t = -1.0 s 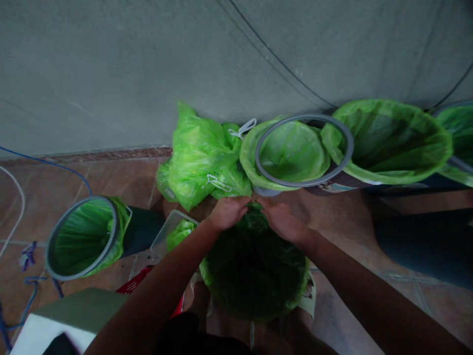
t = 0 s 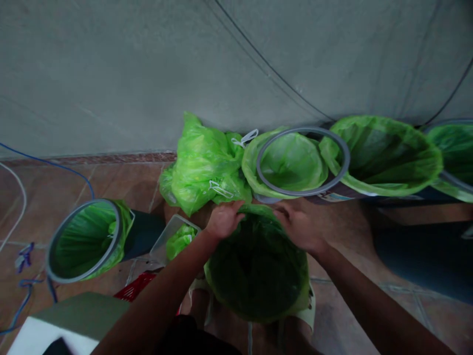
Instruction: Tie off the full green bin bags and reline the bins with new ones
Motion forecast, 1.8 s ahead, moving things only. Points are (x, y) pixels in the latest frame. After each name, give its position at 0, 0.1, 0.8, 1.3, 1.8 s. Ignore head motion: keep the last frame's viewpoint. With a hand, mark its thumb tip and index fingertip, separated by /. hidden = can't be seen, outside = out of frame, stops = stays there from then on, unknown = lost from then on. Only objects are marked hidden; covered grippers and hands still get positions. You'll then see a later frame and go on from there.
grey plastic bin rim ring: (303, 161) (303, 161) (273, 256) (258, 264) (257, 257)
left hand: (243, 216)/(243, 203) (240, 218)/(241, 198) (194, 237)/(213, 234) (213, 267)/(214, 261) (210, 258)/(211, 260)
right hand: (279, 211)/(277, 205) (301, 200)/(298, 203) (328, 290)/(328, 304) (306, 284)/(306, 265) (299, 277)/(304, 258)

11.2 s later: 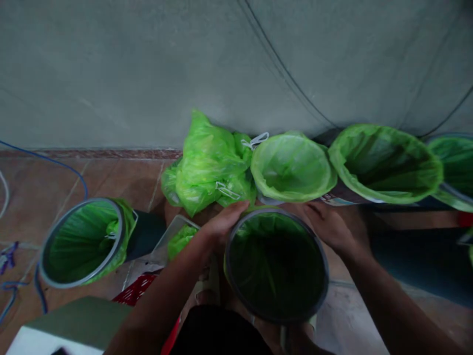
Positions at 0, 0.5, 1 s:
left hand: (251, 204)/(254, 207) (273, 209)/(276, 207) (240, 226)/(241, 220)
right hand: (306, 208)/(301, 208) (290, 210)/(283, 207) (297, 225)/(295, 218)

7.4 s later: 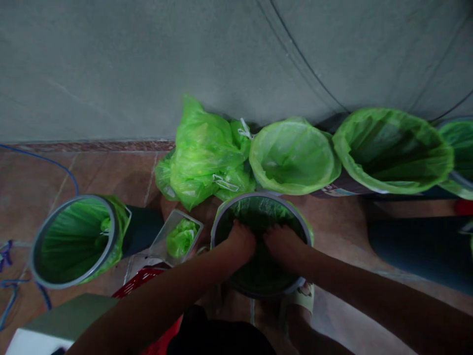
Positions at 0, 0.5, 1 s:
left hand: (254, 251)/(251, 244) (262, 269)/(260, 261) (246, 245)/(244, 241)
right hand: (270, 242)/(267, 241) (264, 232)/(260, 227) (259, 235)/(249, 227)

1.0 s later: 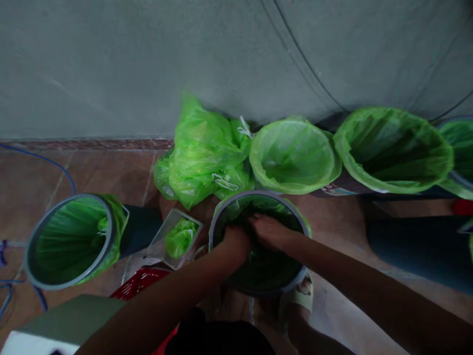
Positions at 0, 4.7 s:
left hand: (245, 244)/(243, 240) (221, 231)/(216, 226)
right hand: (258, 234)/(248, 226) (318, 233)/(301, 235)

